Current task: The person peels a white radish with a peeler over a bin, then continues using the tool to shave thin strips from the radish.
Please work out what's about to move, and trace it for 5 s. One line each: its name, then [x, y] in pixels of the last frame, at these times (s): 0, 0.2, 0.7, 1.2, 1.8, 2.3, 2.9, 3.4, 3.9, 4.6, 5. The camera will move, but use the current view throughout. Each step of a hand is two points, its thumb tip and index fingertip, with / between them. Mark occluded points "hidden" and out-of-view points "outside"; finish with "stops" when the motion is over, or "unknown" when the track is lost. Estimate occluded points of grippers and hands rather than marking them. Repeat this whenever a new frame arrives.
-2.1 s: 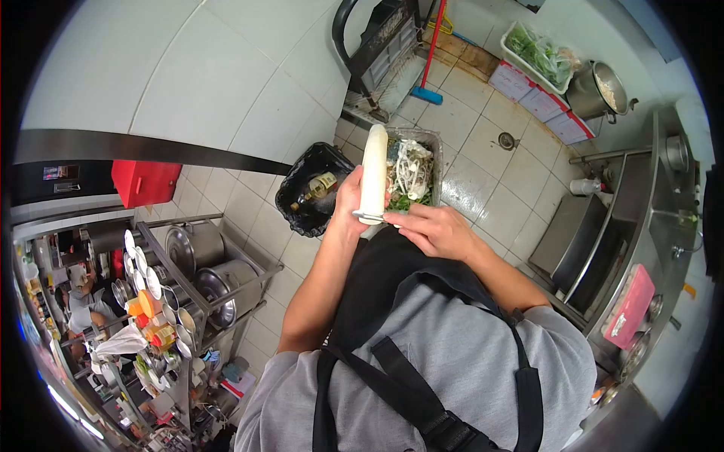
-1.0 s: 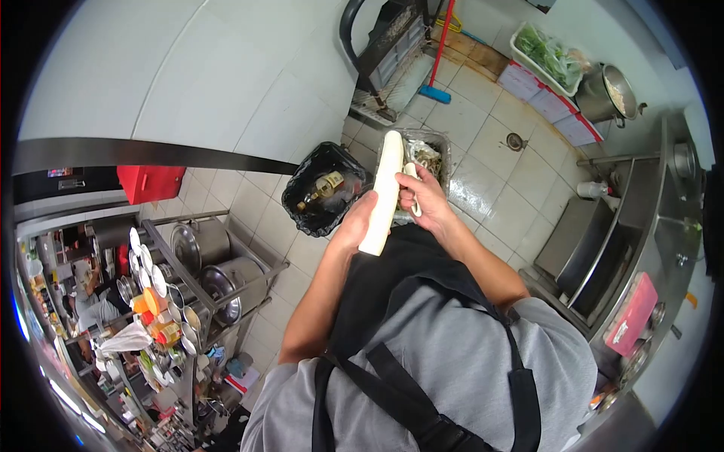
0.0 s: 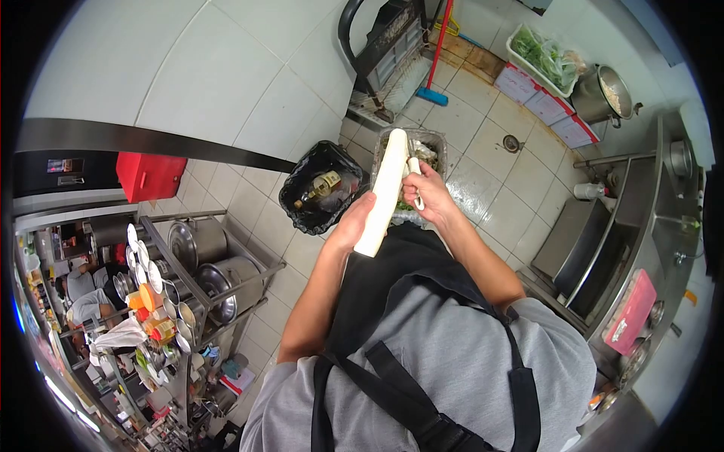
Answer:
long white radish: [387, 191] [378, 191] [362, 178] [370, 178] [378, 197] [363, 195] [372, 176] [372, 186] [373, 193] [371, 184] [361, 176]
white-handled metal peeler: [415, 179] [431, 164] [373, 222] [374, 220] [403, 166] [427, 172] [380, 220] [388, 188] [414, 173] [421, 159] [375, 220]
left hand: [371, 192]/[387, 201] [361, 193]/[385, 203] [347, 170]/[370, 174] [354, 167]/[379, 173] [360, 191]/[387, 201] [350, 196]/[376, 202] [361, 164]/[381, 171] [357, 178]/[383, 185] [356, 190]/[382, 197] [353, 183]/[382, 190] [346, 168]/[371, 173]
right hand: [404, 179]/[404, 163] [420, 172]/[423, 161] [398, 236]/[383, 222] [400, 235]/[386, 221] [415, 178]/[406, 167] [429, 179]/[429, 175] [404, 234]/[389, 219] [406, 204]/[395, 190] [413, 157]/[410, 156] [414, 165]/[424, 148] [399, 236]/[385, 221]

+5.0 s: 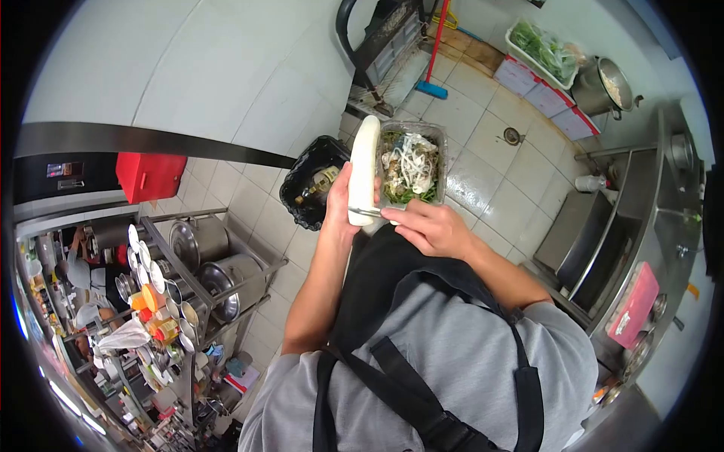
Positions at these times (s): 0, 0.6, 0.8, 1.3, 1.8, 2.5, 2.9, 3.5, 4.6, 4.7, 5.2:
long white radish: [362, 169] [377, 180] [368, 181] [366, 174] [373, 186] [367, 202] [378, 201] [370, 174] [370, 199] [372, 196] [379, 189]
white-handled metal peeler: [377, 214] [391, 178] [383, 182] [376, 225] [387, 193] [404, 162] [434, 147] [380, 227] [416, 166] [404, 171] [412, 171]
left hand: [346, 161]/[372, 166] [360, 172]/[387, 180] [352, 174]/[380, 181] [351, 165]/[375, 168] [358, 180]/[383, 185] [345, 204]/[373, 208] [354, 208]/[381, 210] [351, 164]/[379, 170] [350, 193]/[379, 197] [351, 191]/[378, 195] [362, 184]/[386, 190]
right hand: [401, 229]/[387, 214] [406, 193]/[396, 178] [400, 196]/[388, 180] [402, 234]/[385, 222] [403, 206]/[392, 193] [418, 174]/[411, 157] [437, 155]/[433, 143] [403, 241]/[388, 226] [414, 149]/[413, 143] [402, 153]/[406, 149] [400, 162]/[404, 153]

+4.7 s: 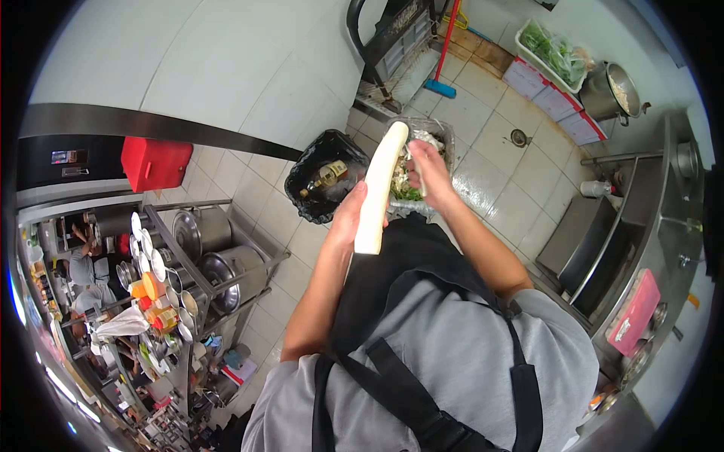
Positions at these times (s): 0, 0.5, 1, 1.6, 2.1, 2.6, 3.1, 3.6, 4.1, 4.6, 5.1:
long white radish: [378, 188] [386, 180] [388, 177] [371, 176] [363, 162] [377, 174] [372, 179] [380, 167] [390, 174] [380, 185] [364, 175]
white-handled metal peeler: [411, 165] [419, 165] [418, 162] [436, 150] [376, 214] [391, 176] [427, 165] [391, 210] [403, 196] [438, 176] [439, 170]
left hand: [357, 182]/[384, 187] [369, 175]/[392, 182] [373, 174]/[393, 173] [349, 176]/[381, 181] [342, 152]/[371, 158] [357, 164]/[386, 174] [351, 172]/[384, 179] [361, 153]/[387, 161] [372, 161]/[395, 172] [360, 178]/[389, 183] [353, 181]/[372, 180]
right hand: [410, 147]/[413, 143] [407, 155]/[411, 147] [408, 154]/[409, 137] [431, 153]/[439, 140] [397, 227]/[381, 211] [407, 189]/[393, 174] [427, 154]/[421, 152] [412, 228]/[398, 210] [419, 212]/[406, 196] [435, 170]/[430, 174] [441, 175]/[437, 179]

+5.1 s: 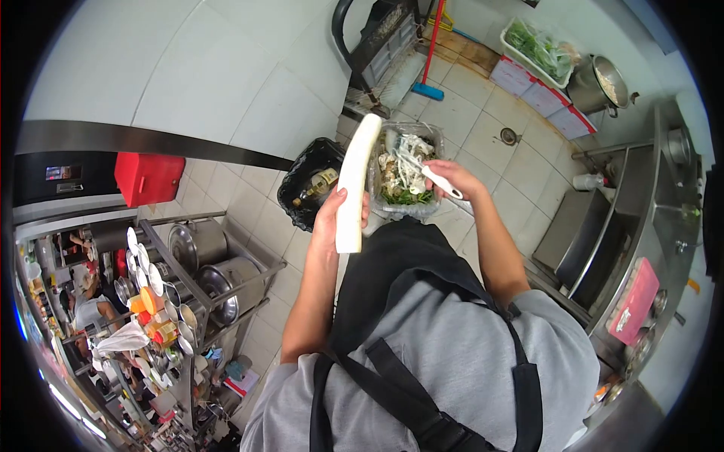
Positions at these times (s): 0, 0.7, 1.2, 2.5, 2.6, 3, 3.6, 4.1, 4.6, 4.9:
long white radish: [353, 182] [357, 172] [360, 172] [371, 186] [371, 185] [349, 178] [361, 173] [368, 195] [356, 195] [362, 189]
white-handled metal peeler: [429, 173] [376, 212] [372, 225] [400, 172] [403, 170] [424, 161] [380, 226] [400, 147] [395, 178] [376, 240]
left hand: [342, 189]/[362, 186] [339, 166]/[367, 173] [342, 163]/[370, 171] [353, 180]/[377, 185] [355, 179]/[379, 184] [328, 174]/[358, 180] [343, 163]/[370, 170] [351, 185]/[377, 192] [338, 191]/[364, 197] [346, 182]/[368, 186]
right hand: [431, 178]/[427, 182] [400, 225]/[384, 212] [396, 234]/[378, 222] [387, 158]/[390, 148] [391, 160]/[392, 145] [420, 164]/[428, 153] [402, 237]/[387, 224] [405, 156]/[399, 145] [405, 181]/[398, 165] [396, 250]/[380, 238]

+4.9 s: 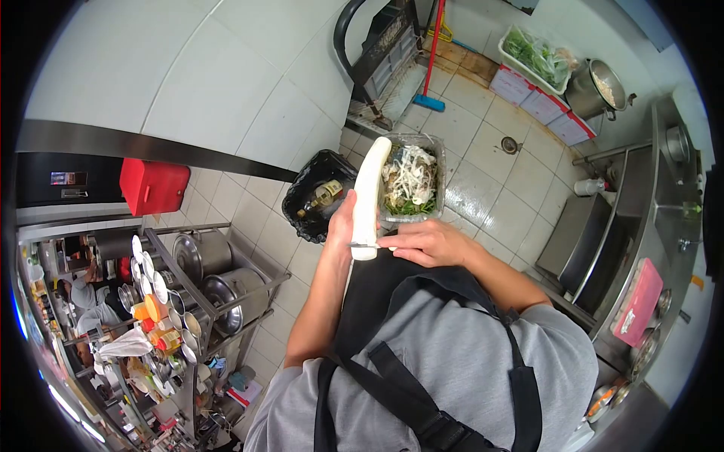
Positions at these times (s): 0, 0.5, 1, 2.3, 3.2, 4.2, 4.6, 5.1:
long white radish: [365, 198] [371, 205] [368, 203] [369, 198] [373, 199] [378, 196] [379, 196] [292, 182]
white-handled metal peeler: [379, 246] [399, 163] [410, 189] [411, 188] [406, 188] [412, 183] [410, 182] hidden
left hand: [350, 190]/[371, 195] [355, 197]/[379, 203] [357, 199]/[373, 205] [357, 197]/[375, 204] [358, 203]/[378, 207] [355, 204]/[381, 204] [361, 203]/[384, 200] [281, 201]/[307, 173]
right hand: [398, 255]/[382, 243] [409, 176]/[401, 164] [404, 172]/[404, 175] [399, 182]/[402, 170] [390, 188]/[393, 171] [395, 186]/[399, 162] [394, 183]/[395, 162] [417, 188]/[416, 173]

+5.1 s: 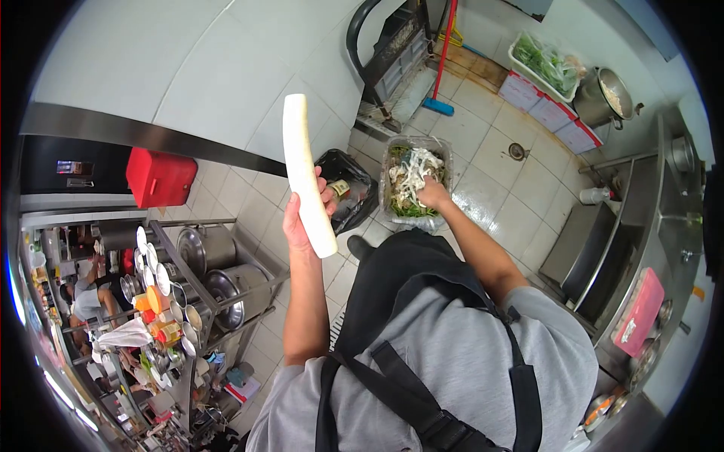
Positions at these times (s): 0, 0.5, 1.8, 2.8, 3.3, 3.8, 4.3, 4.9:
long white radish: [302, 177] [314, 188] [381, 204] [367, 186] [363, 179] [383, 197] [371, 204] [377, 185]
white-handled metal peeler: hidden hidden [399, 157] [426, 171] [379, 236] [397, 181] [422, 182] [385, 240]
left hand: [291, 195]/[317, 169] [298, 186]/[331, 178] [368, 191]/[389, 201] [348, 176]/[377, 192] [346, 168]/[372, 179] [368, 183]/[393, 197] [354, 199]/[379, 209] [363, 175]/[385, 189]
right hand: [424, 190]/[424, 175] [429, 200]/[430, 197] [408, 164]/[400, 155] [423, 175]/[428, 167] [399, 249]/[384, 233] [409, 196]/[399, 182] [420, 170]/[414, 175] [404, 252]/[390, 239]

